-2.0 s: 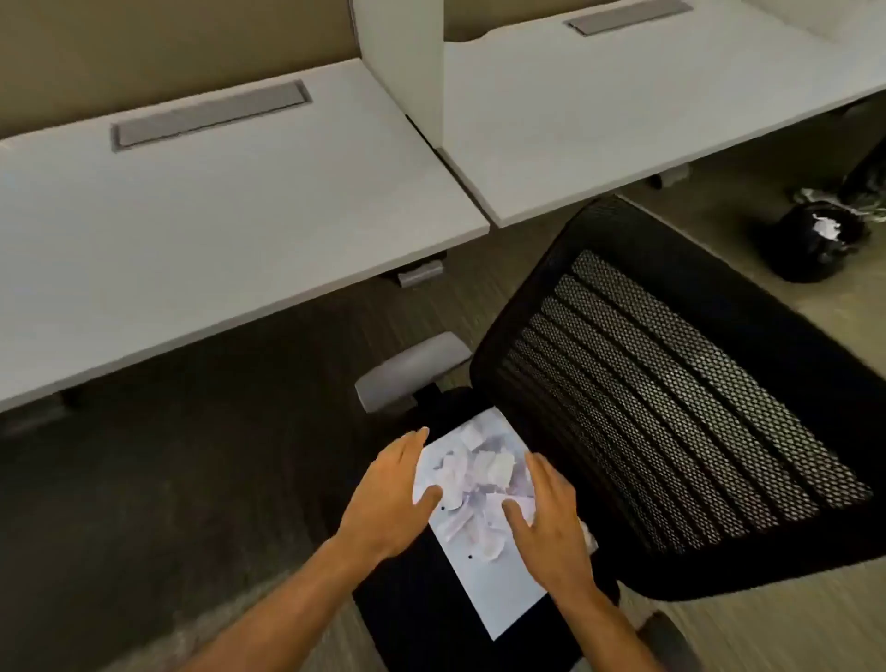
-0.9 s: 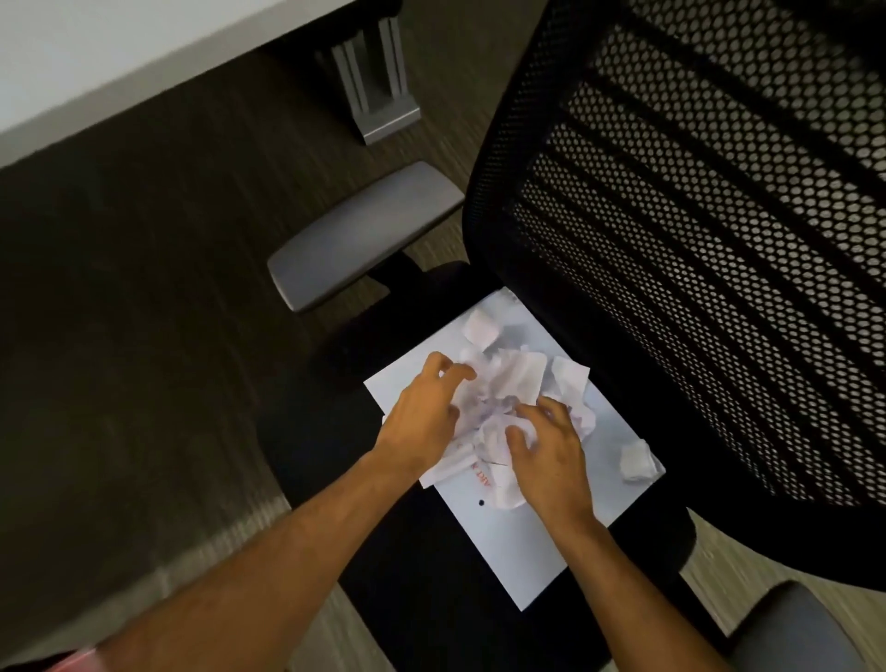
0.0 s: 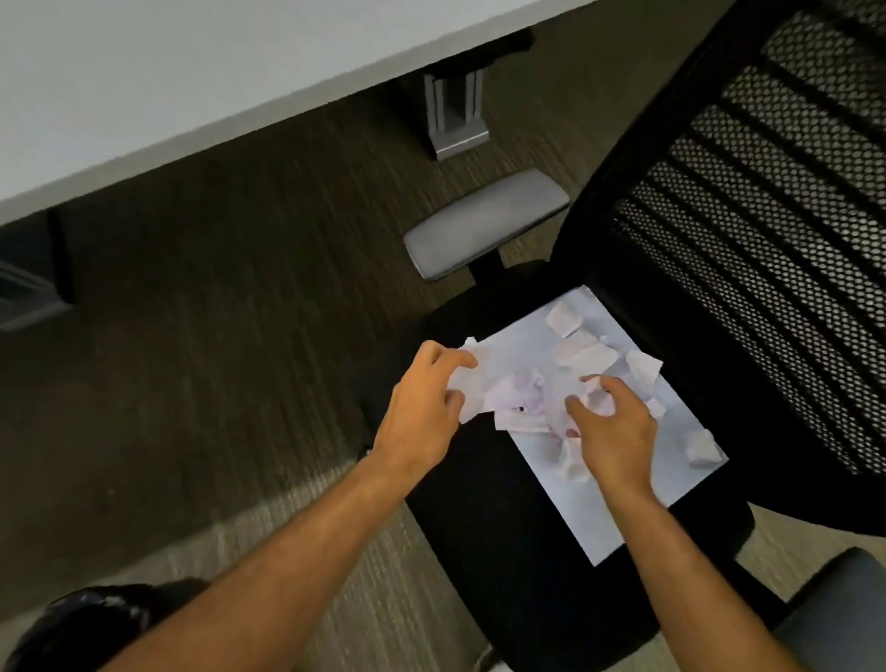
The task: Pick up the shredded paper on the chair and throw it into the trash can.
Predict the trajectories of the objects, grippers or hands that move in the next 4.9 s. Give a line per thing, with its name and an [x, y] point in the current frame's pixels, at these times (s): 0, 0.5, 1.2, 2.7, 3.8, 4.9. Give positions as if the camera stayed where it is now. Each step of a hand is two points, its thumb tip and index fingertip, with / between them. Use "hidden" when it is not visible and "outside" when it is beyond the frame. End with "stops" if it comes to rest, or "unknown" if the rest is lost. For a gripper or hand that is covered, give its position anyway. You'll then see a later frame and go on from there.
bunch of torn paper scraps: [468, 381] [167, 480] outside hidden hidden hidden
bunch of torn paper scraps: [592, 399] [282, 468] outside hidden hidden hidden
folded torn paper scraps: [515, 395] [515, 395] [515, 395] [515, 395] [515, 395] [475, 402]
long torn paper scrap: hidden hidden hidden hidden [567, 417] [544, 415]
left hand: [450, 392]/[473, 363] [156, 503]/[161, 468] outside [377, 441]/[371, 404] [511, 411]/[531, 364] [448, 405]/[461, 387]
right hand: [573, 398]/[581, 384] [280, 465]/[280, 447] outside [431, 421]/[433, 404] [559, 442]/[564, 387] [548, 396]/[546, 394]

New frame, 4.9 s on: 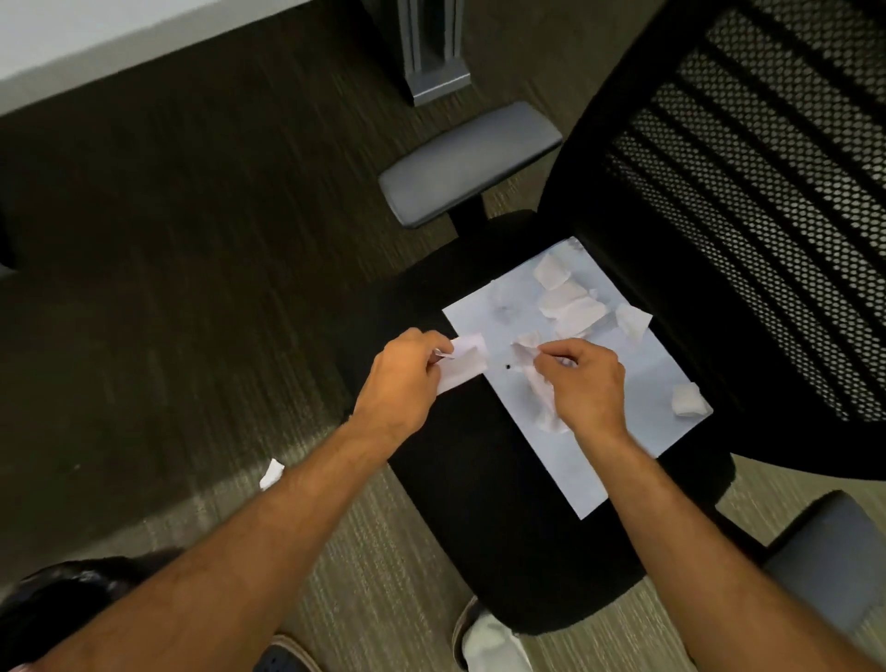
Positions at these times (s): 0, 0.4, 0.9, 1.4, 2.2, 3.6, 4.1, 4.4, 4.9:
folded torn paper scraps: [461, 360] [325, 411] [40, 596] outside hidden hidden hidden hidden hidden
long torn paper scrap: [534, 371] [384, 419] [77, 577] outside hidden hidden hidden hidden hidden
bunch of torn paper scraps: [573, 308] [573, 308] [573, 308] [573, 308] [573, 308] [573, 308] [582, 329] [598, 342] [579, 359]
left hand: [433, 363]/[446, 345] [291, 422]/[310, 402] [4, 626]/[21, 597] outside outside [530, 299]/[534, 264] [538, 304]/[539, 273] [551, 324]/[538, 288] [585, 418]/[564, 347]
right hand: [539, 351]/[537, 349] [379, 395]/[381, 400] [80, 553]/[65, 558] [51, 660]/[47, 661] [94, 583]/[75, 567] [568, 320]/[598, 278] [592, 325]/[591, 318] [610, 340]/[613, 323] [598, 394]/[584, 362]

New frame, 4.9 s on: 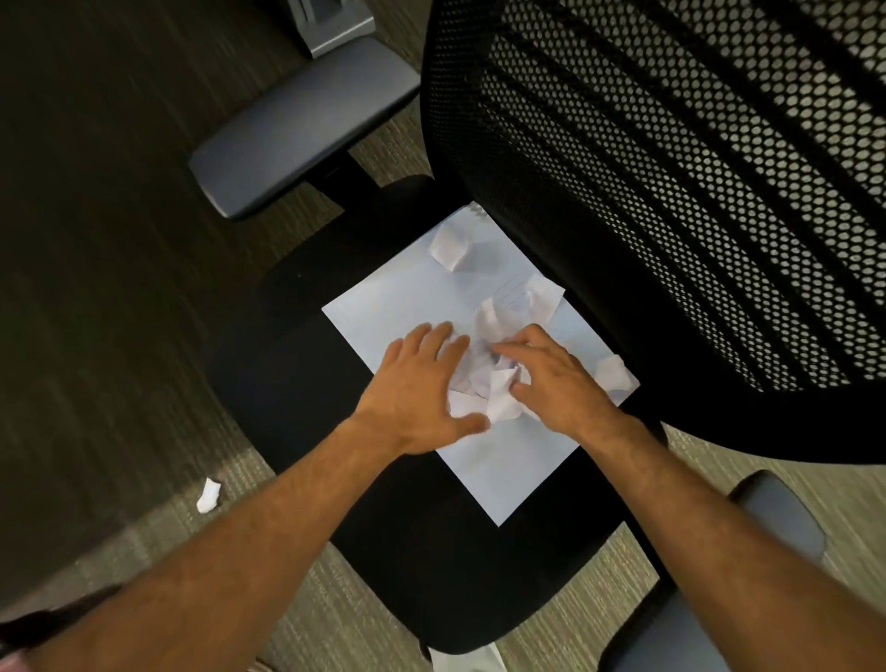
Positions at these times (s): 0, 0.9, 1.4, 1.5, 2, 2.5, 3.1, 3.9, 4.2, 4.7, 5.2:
bunch of torn paper scraps: [485, 346] [478, 326] [502, 335] [498, 341] [451, 367] [266, 413] outside outside outside hidden hidden
bunch of torn paper scraps: [501, 392] [488, 413] [564, 415] [586, 411] [543, 400] [318, 422] outside outside outside hidden hidden
left hand: [488, 418]/[465, 335] [442, 352]/[460, 297] [472, 335]/[498, 312] [474, 341]/[493, 315] [427, 356]/[439, 342] [244, 411]/[262, 402] outside outside outside outside [299, 365]/[289, 332]
right hand: [511, 382]/[493, 348] [503, 395]/[491, 378] [575, 409]/[574, 400] [597, 411]/[597, 406] [572, 403]/[566, 401] [351, 404]/[355, 406] outside outside outside [13, 567]/[19, 550] [400, 368]/[396, 361]

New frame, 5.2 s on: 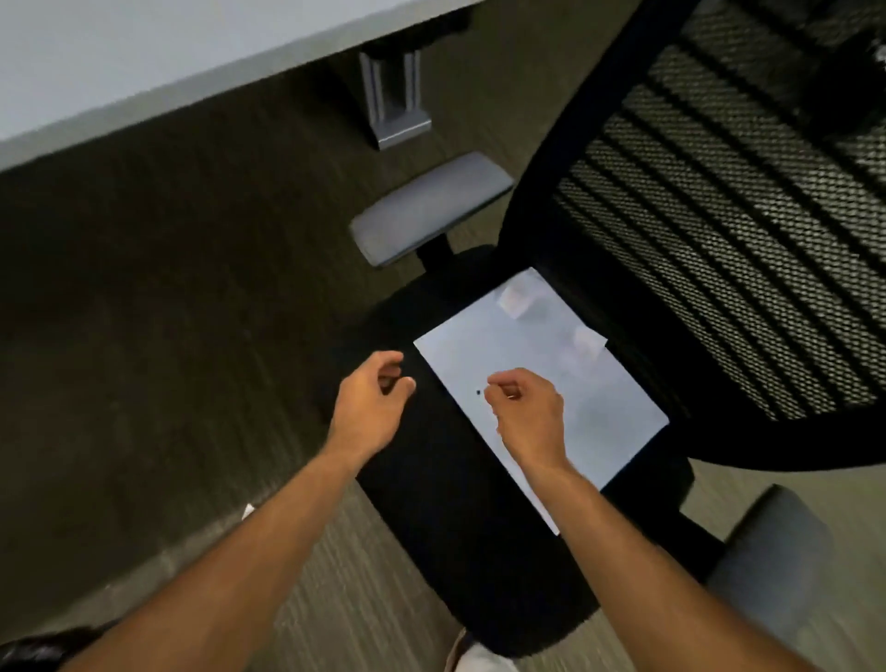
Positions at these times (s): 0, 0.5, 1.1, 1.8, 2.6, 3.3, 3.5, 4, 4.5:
small square paper scrap: [516, 296] [516, 296] [514, 307] [232, 388] [171, 542] [179, 537] [161, 548] outside outside
small square paper scrap: [587, 344] [587, 344] [558, 347] [317, 389] [253, 516] [177, 565] [150, 583] [64, 639] outside
small curled paper scrap: [248, 511] [248, 511] [248, 511] [248, 511] [248, 511] [246, 526] [231, 526] [40, 657] outside
left hand: [410, 380]/[402, 355] [531, 313]/[511, 278] [503, 313]/[505, 300] [241, 393]/[229, 401] [174, 545]/[169, 536] [185, 540]/[180, 533] [167, 552]/[163, 544] outside outside
right hand: [491, 387]/[488, 382] [579, 362]/[607, 335] [548, 345]/[558, 344] [298, 397]/[299, 376] [248, 521]/[238, 507] [254, 522]/[246, 514] [229, 525]/[233, 516] [33, 658]/[41, 649] outside

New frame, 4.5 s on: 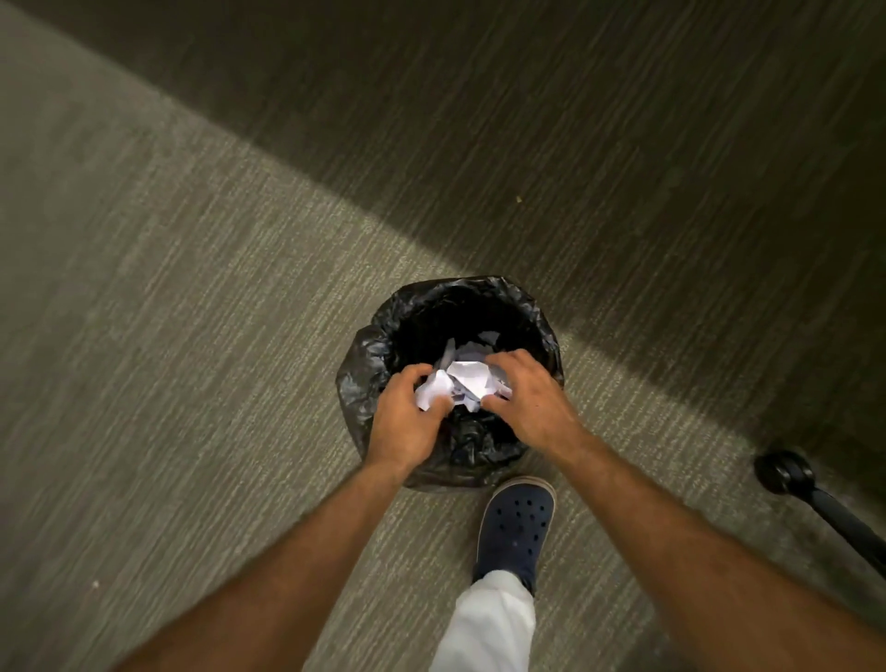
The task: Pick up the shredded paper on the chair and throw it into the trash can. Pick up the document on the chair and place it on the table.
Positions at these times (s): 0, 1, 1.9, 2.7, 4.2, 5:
left hand: [449, 398]/[433, 370] outside outside unknown

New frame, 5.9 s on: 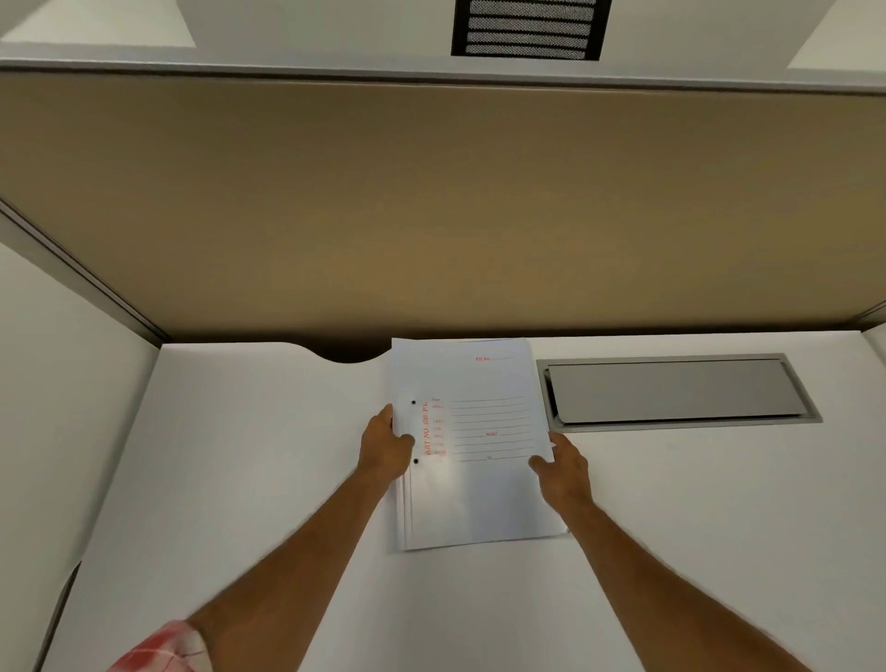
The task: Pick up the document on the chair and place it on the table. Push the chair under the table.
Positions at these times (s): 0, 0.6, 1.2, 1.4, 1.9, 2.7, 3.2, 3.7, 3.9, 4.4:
left hand: [413, 437]/[403, 412] [440, 475]/[417, 427] outside unknown
right hand: [534, 464]/[540, 439] [577, 494]/[601, 444] outside outside unknown

